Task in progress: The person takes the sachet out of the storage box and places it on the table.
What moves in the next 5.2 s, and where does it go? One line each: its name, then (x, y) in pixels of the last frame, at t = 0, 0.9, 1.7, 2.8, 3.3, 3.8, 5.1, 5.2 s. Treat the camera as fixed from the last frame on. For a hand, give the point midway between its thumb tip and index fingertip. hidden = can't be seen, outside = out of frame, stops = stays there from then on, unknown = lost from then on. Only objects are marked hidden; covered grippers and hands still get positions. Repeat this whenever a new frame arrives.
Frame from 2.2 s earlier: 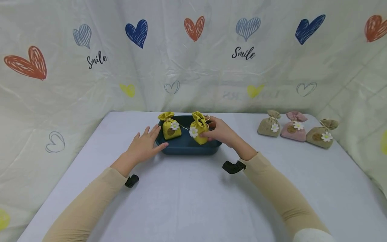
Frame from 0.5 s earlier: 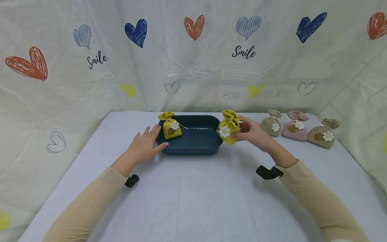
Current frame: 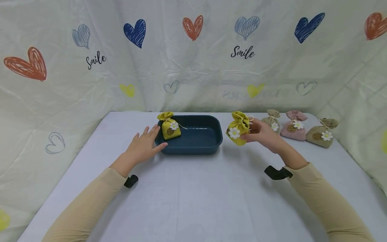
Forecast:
yellow sachet with white flower: (239, 130) (258, 133) (264, 139) (277, 142) (279, 143) stops
right hand: (246, 129) (267, 132) (275, 141) (286, 141) (289, 143) (293, 142) (316, 138) (315, 137)

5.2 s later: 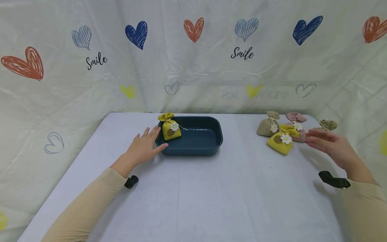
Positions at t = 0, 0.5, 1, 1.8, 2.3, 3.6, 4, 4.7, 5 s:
right hand: (314, 136) (304, 131) (284, 128) (251, 131) (235, 130) (196, 134) (188, 132) (185, 126) (185, 126)

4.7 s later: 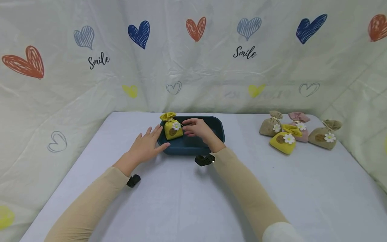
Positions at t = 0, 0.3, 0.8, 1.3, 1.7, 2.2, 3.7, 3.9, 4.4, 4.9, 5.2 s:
yellow sachet with white flower: (172, 127) (172, 127) (172, 127) (172, 127) (172, 127) (172, 128) (178, 129) (179, 128) (181, 128) (188, 129) (193, 129)
right hand: (187, 126) (187, 126) (182, 126) (181, 127) (181, 127) (180, 128) (185, 126) (186, 126) (189, 126) (197, 126) (202, 127)

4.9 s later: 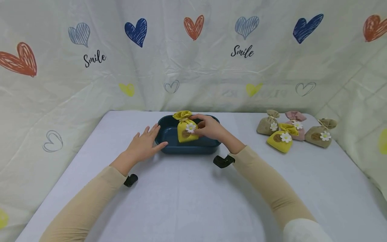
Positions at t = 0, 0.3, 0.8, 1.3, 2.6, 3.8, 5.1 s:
yellow sachet with white flower: (186, 128) (191, 128) (197, 130) (207, 129) (236, 129) (269, 128) (303, 130)
right hand: (195, 125) (200, 126) (207, 128) (218, 127) (248, 128) (280, 129) (316, 130)

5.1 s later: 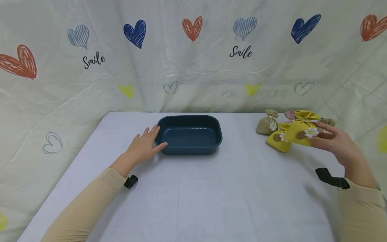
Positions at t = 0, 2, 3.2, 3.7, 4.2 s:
yellow sachet with white flower: (302, 130) (308, 145) hidden (307, 144) (307, 144)
right hand: (315, 129) (320, 147) unknown

